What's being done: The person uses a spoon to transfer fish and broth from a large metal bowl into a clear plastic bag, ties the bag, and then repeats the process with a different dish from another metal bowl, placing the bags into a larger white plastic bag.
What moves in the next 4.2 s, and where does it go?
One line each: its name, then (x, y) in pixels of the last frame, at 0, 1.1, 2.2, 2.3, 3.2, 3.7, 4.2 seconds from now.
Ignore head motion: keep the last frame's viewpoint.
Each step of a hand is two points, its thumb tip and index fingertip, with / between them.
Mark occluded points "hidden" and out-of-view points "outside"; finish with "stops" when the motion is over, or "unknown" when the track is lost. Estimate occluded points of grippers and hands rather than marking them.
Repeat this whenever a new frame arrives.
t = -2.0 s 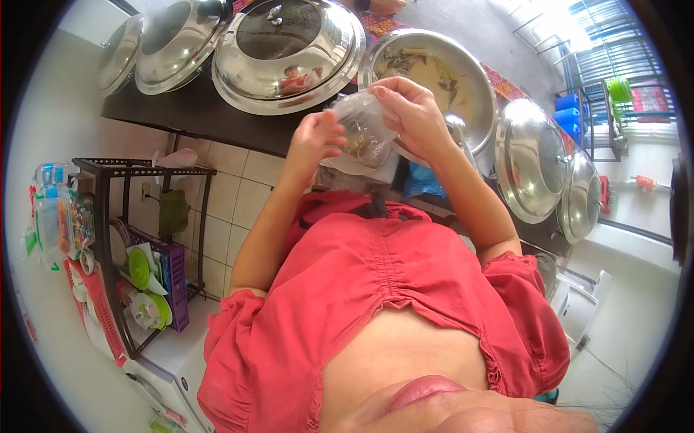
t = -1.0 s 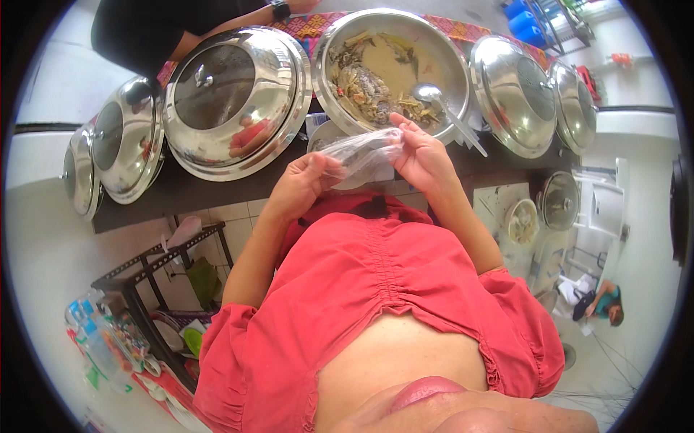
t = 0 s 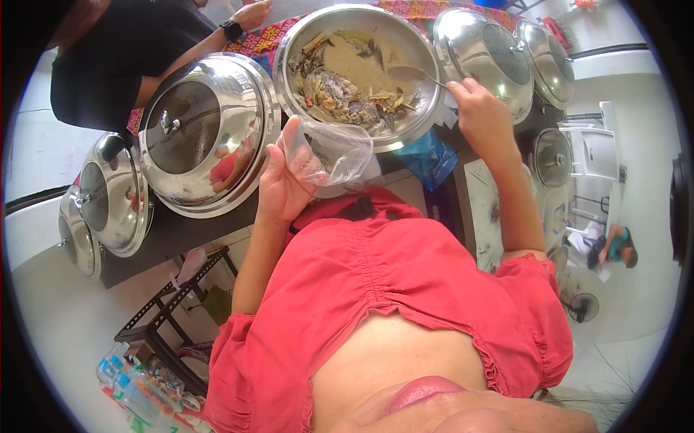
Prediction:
metal serving spoon: (421, 76) (409, 111) (413, 103) (407, 102) (375, 103) (377, 49) (368, 64)
left hand: (268, 144)/(298, 119) (277, 150)/(295, 119) (283, 135)/(305, 111) (282, 130)/(306, 106) (268, 138)/(297, 114) stops
right hand: (465, 100)/(459, 94) (434, 94)/(424, 93) (459, 102)/(443, 96) (455, 102)/(438, 94) (420, 103)/(409, 104) (387, 39)/(380, 33) (410, 62)/(397, 56)

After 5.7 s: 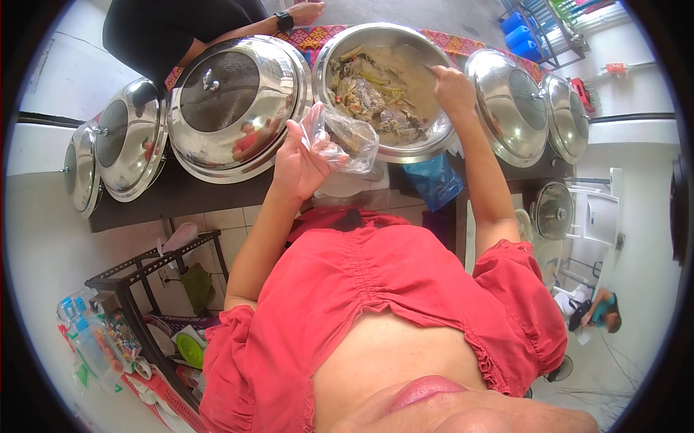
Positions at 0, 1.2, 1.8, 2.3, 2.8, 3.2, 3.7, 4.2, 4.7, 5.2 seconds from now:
clear plastic bag: (346, 141) (343, 140) (344, 142) (346, 141) (344, 143) (342, 140) (340, 141) (340, 145) (334, 149) (332, 150)
metal serving spoon: (419, 62) (381, 110) (405, 80) (370, 121) (424, 55) (399, 78) (364, 126) (431, 117) (438, 105) (427, 99)
left hand: (288, 121)/(320, 105) (285, 118)/(319, 104) (285, 119)/(320, 106) (292, 111)/(326, 101) (287, 120)/(322, 108) (285, 118)/(322, 108) (282, 115)/(319, 101) (292, 119)/(324, 110) (283, 132)/(311, 117) unknown
right hand: (441, 76)/(436, 73) (424, 122)/(417, 114) (432, 90)/(430, 87) (415, 132)/(410, 120) (440, 73)/(439, 70) (432, 88)/(428, 83) (416, 149)/(407, 137) (455, 144)/(448, 129) (471, 123)/(465, 117) (456, 106)/(451, 107)

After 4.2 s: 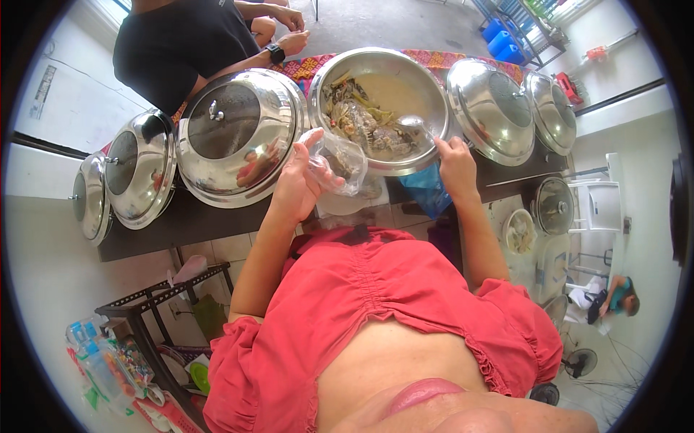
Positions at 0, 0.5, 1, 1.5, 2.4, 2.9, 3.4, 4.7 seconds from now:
metal serving spoon: (421, 130) (425, 117) (414, 113) (403, 105) (361, 113) (363, 121) (353, 141) (397, 107)
left hand: (292, 142)/(321, 133) (284, 155)/(309, 140) unknown
right hand: (446, 152)/(438, 139) (457, 129)/(451, 125) (441, 115)/(437, 117) (434, 111)/(426, 106) (392, 112)/(391, 110) (399, 124)/(391, 122) (396, 152)/(398, 145) (422, 104)/(421, 105)

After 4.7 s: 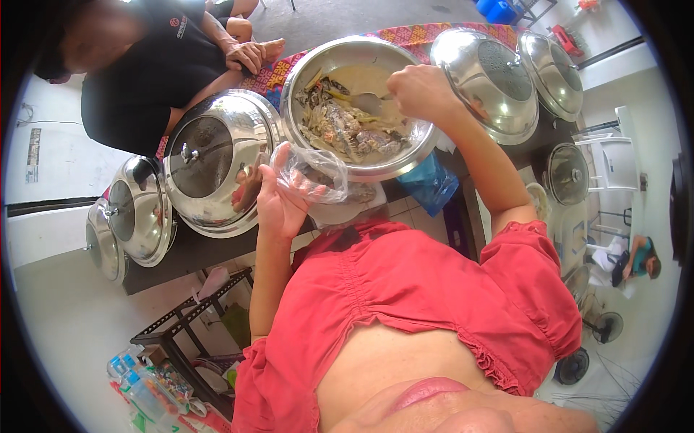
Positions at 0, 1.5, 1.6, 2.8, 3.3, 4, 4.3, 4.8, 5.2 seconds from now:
metal serving spoon: (376, 102) (388, 101) (386, 103) (368, 98) (393, 91) (376, 102) (383, 94) (378, 99) (378, 90)
right hand: (404, 95)/(403, 95) (422, 91)/(419, 89) (419, 93)/(413, 90) (402, 94)/(398, 92) (425, 89)/(419, 85) (405, 96)/(401, 93) (420, 89)/(414, 86) (413, 96)/(408, 93) (404, 92)/(402, 88)

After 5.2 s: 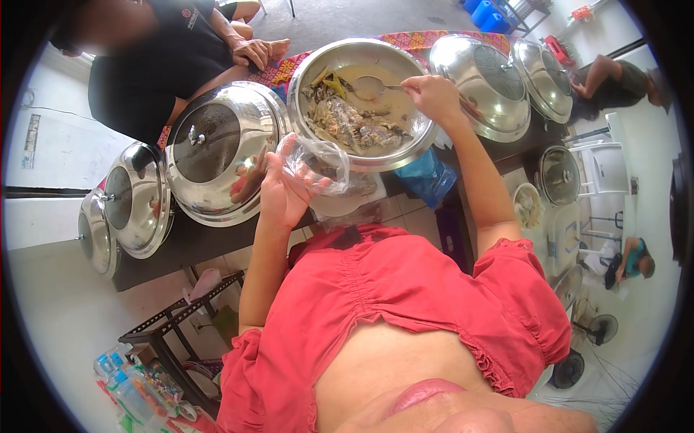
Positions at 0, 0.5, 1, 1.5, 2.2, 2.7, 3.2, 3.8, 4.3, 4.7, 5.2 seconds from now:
clear plastic bag: (318, 167) (318, 167) (318, 167) (322, 166) (319, 166) (318, 166) (320, 172) (310, 185) (317, 192) (334, 188) (347, 197)
metal serving spoon: (382, 88) (371, 86) (347, 80) (375, 83) (397, 94) (340, 144) (404, 115) (406, 136) stops
left hand: (268, 153)/(294, 136) (265, 157)/(292, 138) (268, 152)/(294, 135) (271, 150)/(297, 134) (271, 148)/(297, 131) (265, 157)/(292, 138) (290, 149)/(303, 143) (291, 177)/(292, 170) (323, 199)/(309, 172) (344, 187)/(343, 170) (337, 194)/(336, 189)
right hand: (406, 91)/(404, 87) (402, 88)/(398, 86) (382, 90)/(370, 85) (414, 87)/(400, 84) (437, 92)/(428, 89) (376, 143)/(372, 132) (437, 134)/(429, 121) (333, 197)/(328, 159) (333, 178)/(332, 169) (340, 182)/(342, 177) (296, 178)/(289, 174)

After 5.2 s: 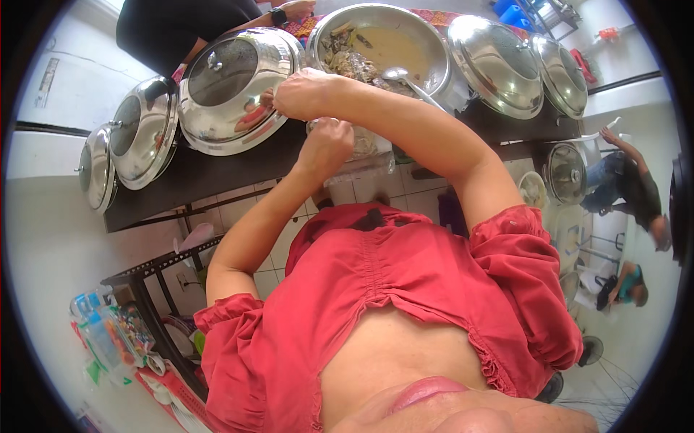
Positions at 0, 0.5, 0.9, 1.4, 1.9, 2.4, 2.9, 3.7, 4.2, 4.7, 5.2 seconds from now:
clear plastic bag: (352, 141) (347, 132) (345, 133) (334, 132) (330, 132) (475, 214) (500, 221) stops
domed steel lid with glass center: (526, 287) (526, 287) (526, 287) (526, 287) (526, 287) (526, 287) (526, 287) (526, 287) (526, 287) (509, 302) (529, 307)
left hand: (343, 137)/(342, 133) (340, 118)/(325, 118) (339, 118)/(341, 112) (327, 118)/(327, 110) (348, 117)/(342, 94) (405, 126)/(410, 98) (420, 153)/(415, 134) (419, 167)/(424, 145) (413, 149)/(412, 129) (423, 156)/(429, 130) (429, 112)/(436, 126)
right hand: (304, 113)/(298, 110) (317, 143)/(313, 154) (345, 109)/(352, 112) (338, 118)/(339, 113) (352, 125)/(360, 121) (494, 222)/(495, 220) (517, 203)/(525, 199) (470, 135)/(466, 128) (531, 205)/(531, 208) (522, 302)/(522, 310) (544, 321)/(542, 327)

